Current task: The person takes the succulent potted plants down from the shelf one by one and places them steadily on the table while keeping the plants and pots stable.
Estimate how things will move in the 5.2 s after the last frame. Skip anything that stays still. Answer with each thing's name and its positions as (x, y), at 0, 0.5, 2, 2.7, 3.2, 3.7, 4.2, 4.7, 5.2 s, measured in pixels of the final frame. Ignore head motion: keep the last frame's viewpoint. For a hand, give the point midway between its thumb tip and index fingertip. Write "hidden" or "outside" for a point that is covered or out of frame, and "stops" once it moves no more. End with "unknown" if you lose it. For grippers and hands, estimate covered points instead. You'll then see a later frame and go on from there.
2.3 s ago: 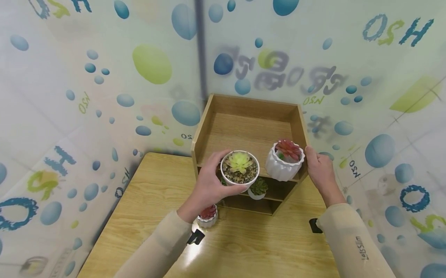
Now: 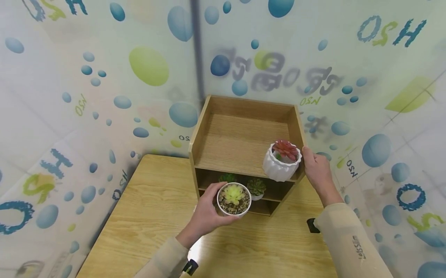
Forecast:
light green succulent in round white pot with pebbles: (234, 199) (233, 206) (233, 214) (233, 217) (233, 218) (236, 221) (236, 220) (235, 219) (233, 217)
left hand: (230, 200) (230, 206) (229, 217) (228, 219) (228, 220) (231, 222) (232, 222) (229, 220) (227, 217)

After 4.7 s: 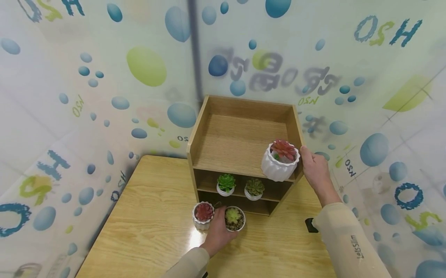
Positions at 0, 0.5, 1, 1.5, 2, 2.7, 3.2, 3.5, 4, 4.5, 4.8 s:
left hand: (228, 220) (226, 218) (225, 218) (225, 215) (225, 212) (223, 197) (220, 184) (217, 176) (209, 158) (205, 143) (200, 134)

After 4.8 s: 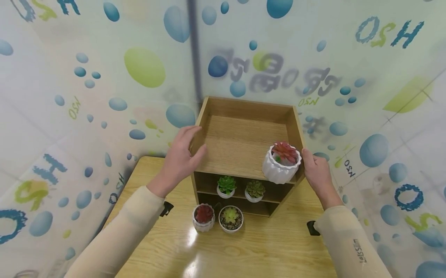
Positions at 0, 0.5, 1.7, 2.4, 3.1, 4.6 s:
right hand: (303, 160) (303, 160) (304, 160) (303, 161) (304, 151) (282, 157)

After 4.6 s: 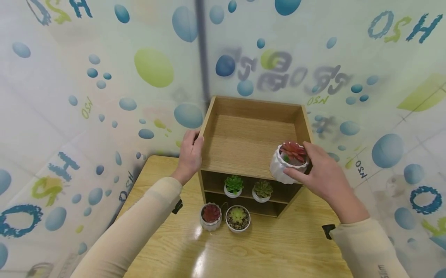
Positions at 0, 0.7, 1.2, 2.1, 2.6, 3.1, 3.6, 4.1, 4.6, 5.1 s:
red succulent in tall ribbed white pot: (290, 162) (289, 163) (288, 163) (293, 170) (294, 177) (294, 185) (296, 193) (291, 200) (286, 208) (283, 213)
right hand: (290, 157) (288, 157) (288, 157) (291, 164) (293, 172) (295, 181) (295, 190) (290, 199) (285, 207) (281, 211)

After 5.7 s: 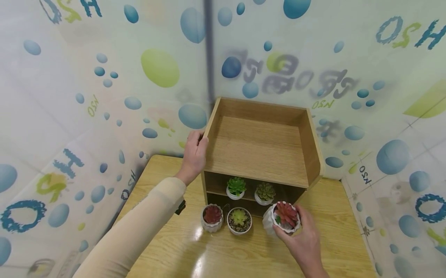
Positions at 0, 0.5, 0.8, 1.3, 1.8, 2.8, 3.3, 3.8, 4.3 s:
red succulent in tall ribbed white pot: (282, 219) (279, 221) (277, 222) (274, 224) (270, 226) (268, 230) (267, 231) (266, 229) (265, 227)
right hand: (281, 217) (276, 219) (275, 220) (272, 222) (269, 223) (265, 227) (265, 229) (263, 227) (263, 226)

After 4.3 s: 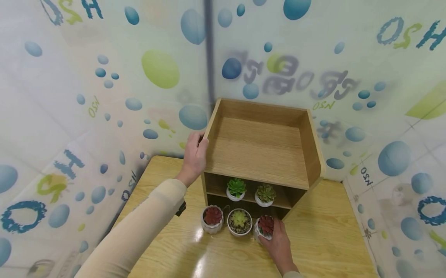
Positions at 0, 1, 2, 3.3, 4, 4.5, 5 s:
olive green succulent in small white pot: (265, 195) (265, 195) (265, 195) (265, 195) (268, 198) (277, 205) (283, 212)
right hand: (263, 227) (271, 223) (269, 202) (262, 197) (265, 199) (272, 206) (280, 213)

